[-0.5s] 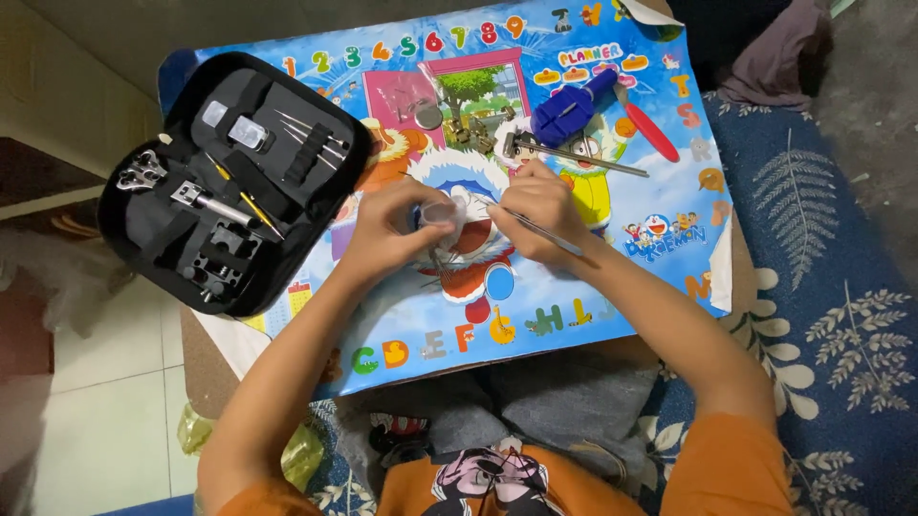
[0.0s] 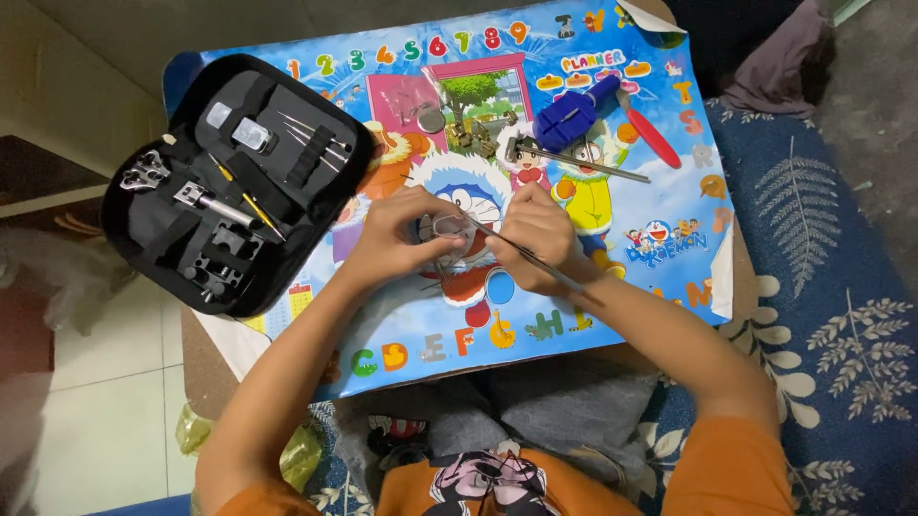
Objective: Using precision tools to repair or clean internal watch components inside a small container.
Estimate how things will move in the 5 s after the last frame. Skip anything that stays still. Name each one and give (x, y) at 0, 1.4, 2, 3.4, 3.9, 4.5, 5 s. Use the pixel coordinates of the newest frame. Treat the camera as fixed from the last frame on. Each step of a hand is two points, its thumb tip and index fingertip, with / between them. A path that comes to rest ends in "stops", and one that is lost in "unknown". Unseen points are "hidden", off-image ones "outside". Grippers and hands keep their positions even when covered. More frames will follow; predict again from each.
metal tweezers: (528, 257) (530, 257) (573, 249) (537, 290) (531, 287) (558, 204) (559, 231)
left hand: (464, 242)/(461, 218) (465, 229)/(462, 225) (456, 220)/(462, 221) (461, 223)/(458, 217) (459, 228)/(453, 223) (466, 238)/(458, 230) (468, 244)/(461, 231)
right hand: (484, 232)/(506, 255) (490, 236)/(513, 259) (516, 268)/(560, 270) (515, 299)/(557, 282) (507, 297)/(553, 281) (518, 209)/(538, 241) (508, 248)/(513, 258)

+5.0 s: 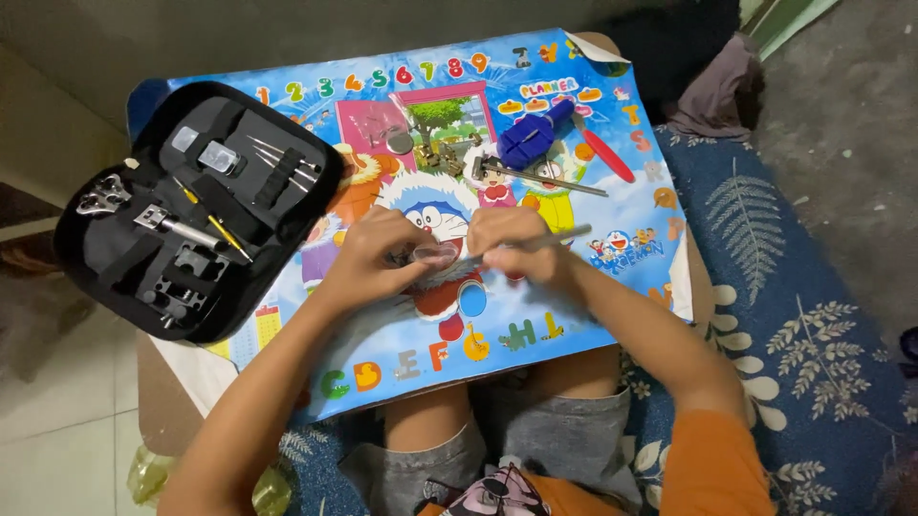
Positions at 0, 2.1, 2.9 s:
small clear plastic container: (433, 255) (451, 258) (422, 224)
metal tweezers: (525, 245) hidden (480, 304)
left hand: (441, 263)/(434, 252) (436, 264)/(442, 247) (419, 219)/(414, 215)
right hand: (479, 262)/(485, 273) (436, 400)/(419, 374) (439, 302)/(463, 296)

